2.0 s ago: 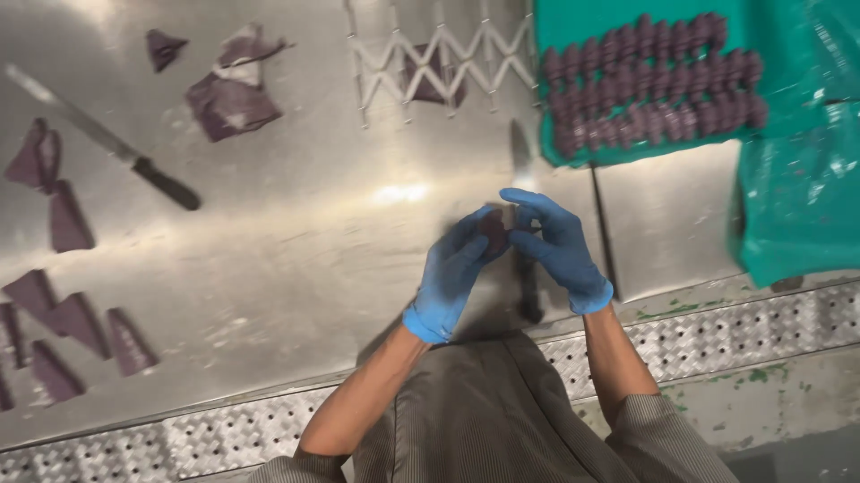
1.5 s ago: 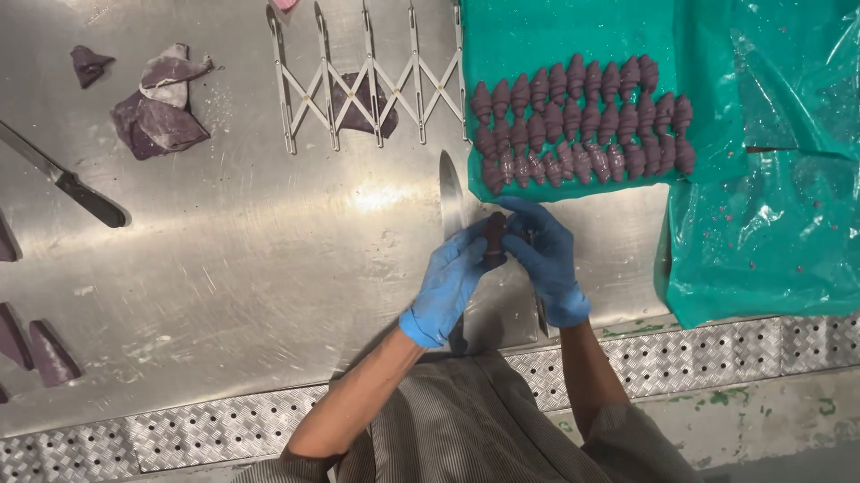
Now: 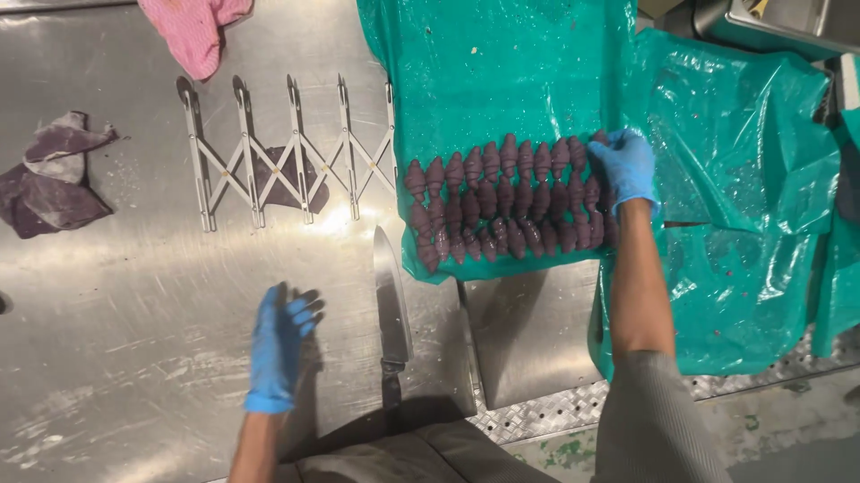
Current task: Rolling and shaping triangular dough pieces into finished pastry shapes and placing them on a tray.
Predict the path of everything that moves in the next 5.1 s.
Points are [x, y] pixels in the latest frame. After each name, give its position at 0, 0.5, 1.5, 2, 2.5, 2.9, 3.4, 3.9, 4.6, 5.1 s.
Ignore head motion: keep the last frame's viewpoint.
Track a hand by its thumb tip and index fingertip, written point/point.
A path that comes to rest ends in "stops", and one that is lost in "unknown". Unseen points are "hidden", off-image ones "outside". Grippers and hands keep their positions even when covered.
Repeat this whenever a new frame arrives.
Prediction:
purple dough piece: outside outside outside outside [8, 438] [83, 413] [71, 387] [68, 351] [71, 386] [35, 399]
left hand: [274, 294]/[290, 280] [130, 391]/[121, 382] outside unknown
right hand: [590, 148]/[608, 143] [625, 171]/[633, 183] [269, 385]/[263, 372] [80, 437]/[68, 435] [98, 365]/[90, 356] [178, 353]/[171, 351] [166, 327]/[165, 331] [149, 214]/[146, 225] [209, 391]/[199, 381] [175, 385]/[175, 375]

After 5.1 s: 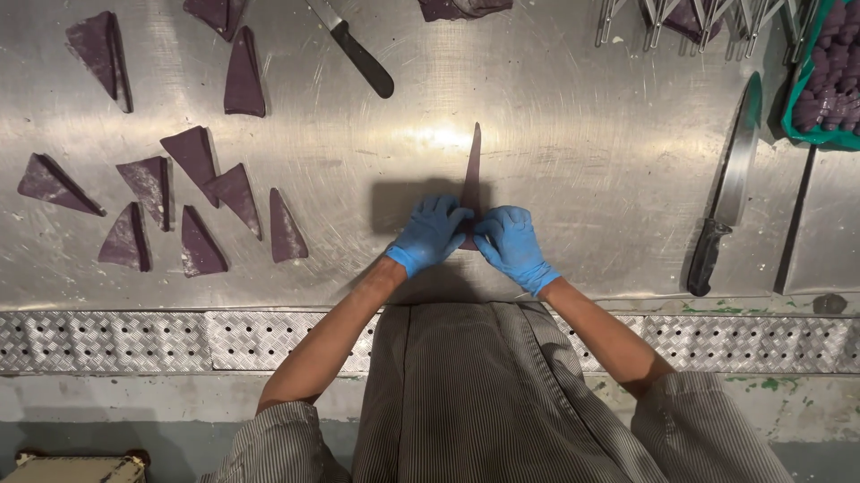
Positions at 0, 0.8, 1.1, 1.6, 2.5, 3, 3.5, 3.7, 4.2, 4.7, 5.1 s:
purple dough piece: [470, 201] [477, 207] [478, 206] [476, 203] [481, 201] [484, 204] [478, 194] [494, 195] [581, 219] [746, 203] [798, 199]
left hand: [464, 238]/[469, 215] [465, 251]/[459, 245] [475, 240]/[465, 224] [467, 242]/[465, 235] [470, 229]/[469, 215] [476, 223]/[477, 202] [470, 200]/[472, 182] [477, 205]/[488, 185] [569, 230]/[579, 198] [747, 228]/[752, 185] [796, 217]/[810, 191]
right hand: [478, 238]/[480, 228] [478, 253]/[490, 243] [478, 236]/[492, 219] [478, 245]/[478, 228] [479, 233]/[482, 212] [481, 226]/[486, 203] [483, 209]/[488, 156] [500, 216]/[502, 162] [599, 232]/[611, 178] [762, 217]/[778, 164] [815, 210]/[837, 162]

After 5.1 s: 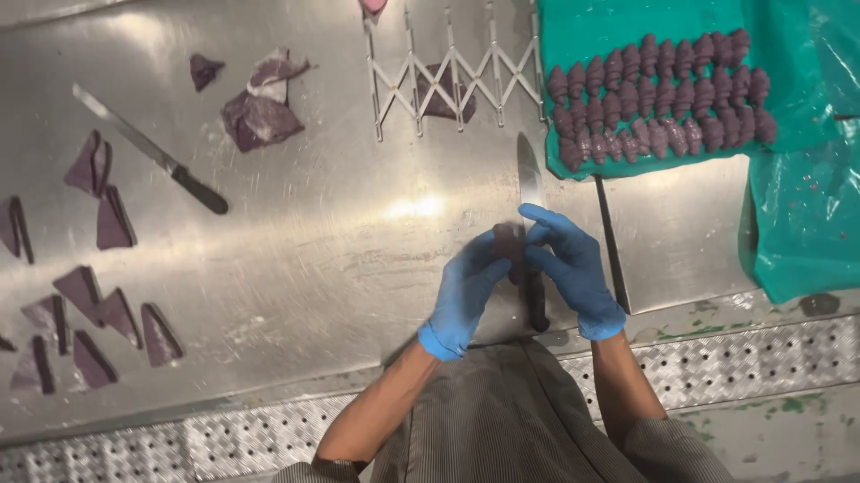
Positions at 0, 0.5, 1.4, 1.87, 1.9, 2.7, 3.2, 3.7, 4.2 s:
rolled purple croissant: [739, 44] [739, 44] [709, 46] [709, 65] [709, 65] hidden hidden hidden hidden
purple dough piece: [508, 248] [600, 210] [740, 43] [733, 61] [730, 61] hidden hidden hidden hidden
purple dough piece: [159, 337] [159, 337] hidden hidden hidden [260, 311] [268, 332] [288, 307] [350, 296]
flat purple dough triangle: [159, 337] [159, 337] hidden hidden hidden [259, 312] [270, 331] [299, 302] [402, 231]
left hand: [507, 264]/[515, 240] [589, 219]/[585, 170] [709, 77]/[706, 68] [634, 131]/[628, 93] [608, 141]/[599, 106] [265, 309]/[244, 316] [282, 318]/[278, 311] [317, 319]/[291, 286] [355, 309]/[348, 278]
right hand: [528, 254]/[526, 212] [619, 216]/[599, 186] [728, 47]/[748, 59] [727, 59]/[737, 57] [731, 60]/[736, 61] [549, 191]/[550, 173] [281, 361]/[268, 333] [319, 298]/[316, 291] [424, 219]/[421, 224]

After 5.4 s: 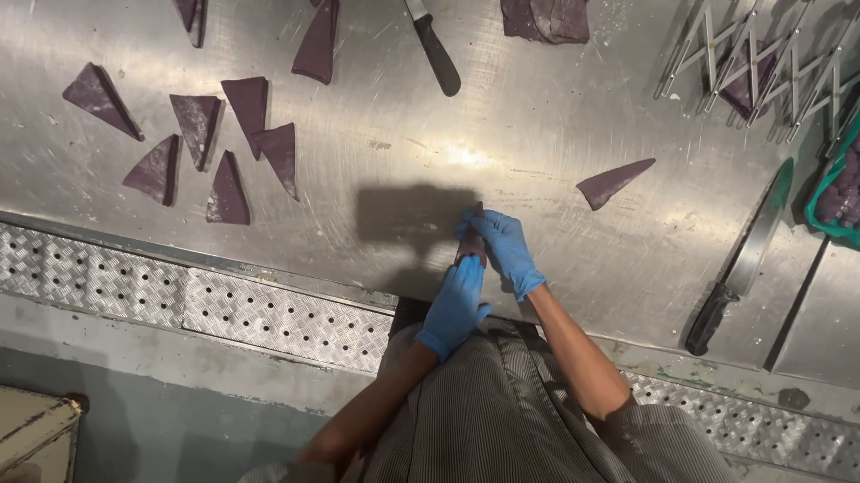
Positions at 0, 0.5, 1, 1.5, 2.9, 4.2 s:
purple dough piece: [472, 244] [472, 216] [476, 203] [477, 226] [478, 222] [474, 216]
left hand: [490, 307]/[479, 267] [498, 300]/[486, 254] [505, 303]/[492, 256] [470, 269]/[466, 241] [469, 258]/[466, 254] [473, 240]/[469, 227]
right hand: [475, 221]/[465, 218] [469, 162]/[461, 168] [468, 95]/[460, 103] [494, 274]/[495, 246] [484, 262]/[491, 251] [476, 240]/[476, 223]

